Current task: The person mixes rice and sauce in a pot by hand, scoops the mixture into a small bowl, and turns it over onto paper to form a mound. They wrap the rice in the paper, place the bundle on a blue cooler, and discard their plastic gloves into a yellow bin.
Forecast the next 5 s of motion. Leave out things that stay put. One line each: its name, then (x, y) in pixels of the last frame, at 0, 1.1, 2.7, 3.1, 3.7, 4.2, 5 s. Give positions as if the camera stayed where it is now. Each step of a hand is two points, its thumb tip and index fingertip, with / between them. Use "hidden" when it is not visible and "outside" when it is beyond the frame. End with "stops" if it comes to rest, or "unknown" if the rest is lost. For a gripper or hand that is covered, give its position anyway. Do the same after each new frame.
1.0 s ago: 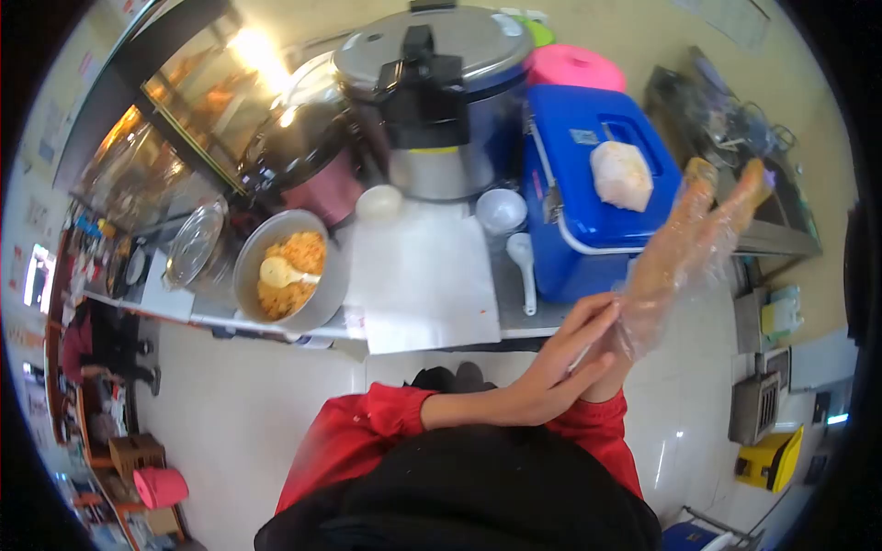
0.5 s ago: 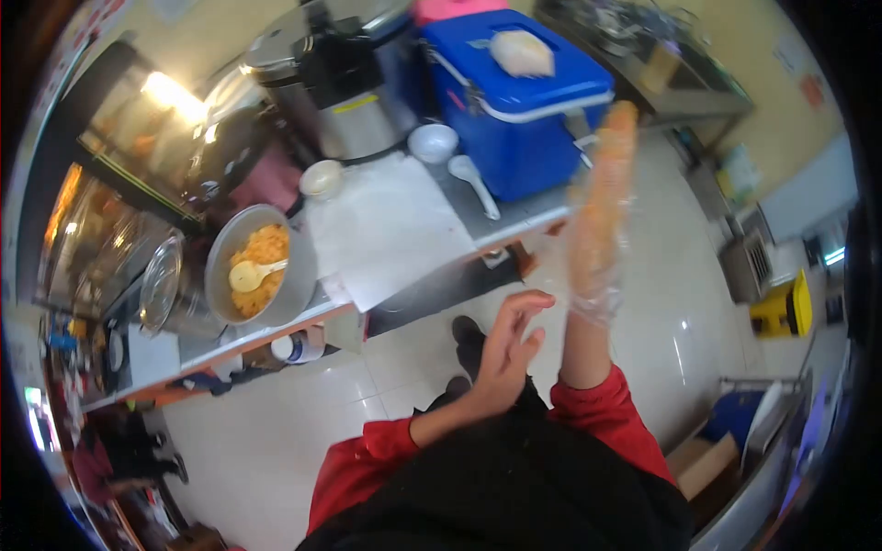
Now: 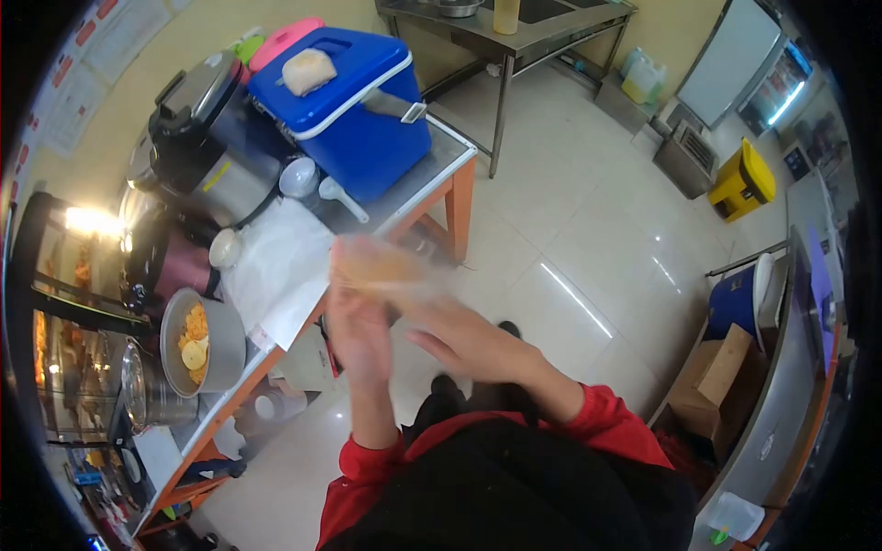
clear plastic glove: (386, 269) (746, 172) (762, 175) (750, 177) hidden hidden hidden
left hand: (370, 292)/(359, 240) (752, 148)/(749, 156) (735, 174)/(731, 175) (746, 203)/(742, 203) (724, 223)/(722, 229) (714, 265)/(711, 269) (515, 385)/(510, 385)
right hand: (419, 324)/(400, 289) (759, 169)/(761, 167) (771, 174)/(770, 174) (756, 193)/(757, 195) (718, 154)/(721, 161) (636, 156)/(635, 157) (547, 229)/(554, 225)

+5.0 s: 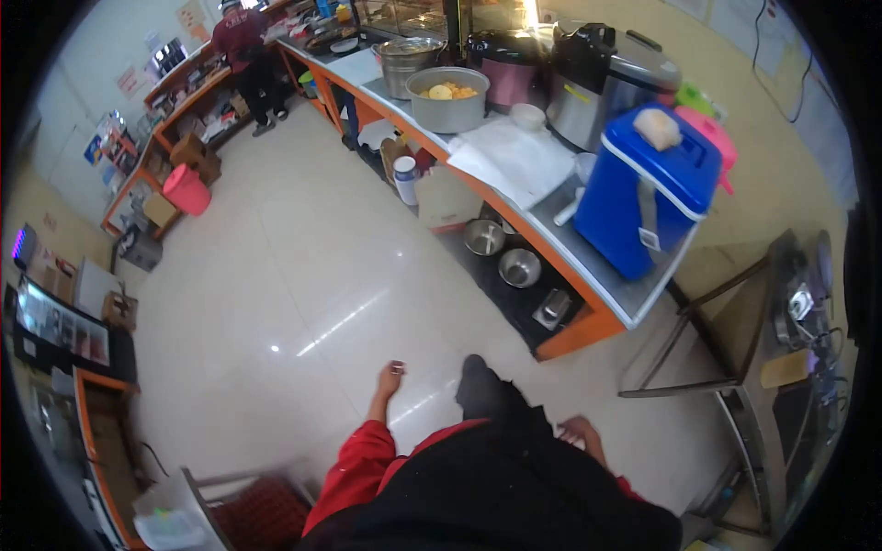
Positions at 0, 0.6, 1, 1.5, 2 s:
small translucent plastic bowl: (528, 117) (528, 117) (521, 114) (451, 74) (380, 80)
left hand: (401, 369)/(403, 365) (367, 139)/(373, 138) (424, 83)/(436, 83) (426, 58)/(451, 69) (358, 68)/(379, 75)
right hand: (554, 422)/(557, 432) (508, 118)/(516, 108) (517, 113)/(521, 110) (449, 56)/(458, 51) (455, 89)/(461, 87)

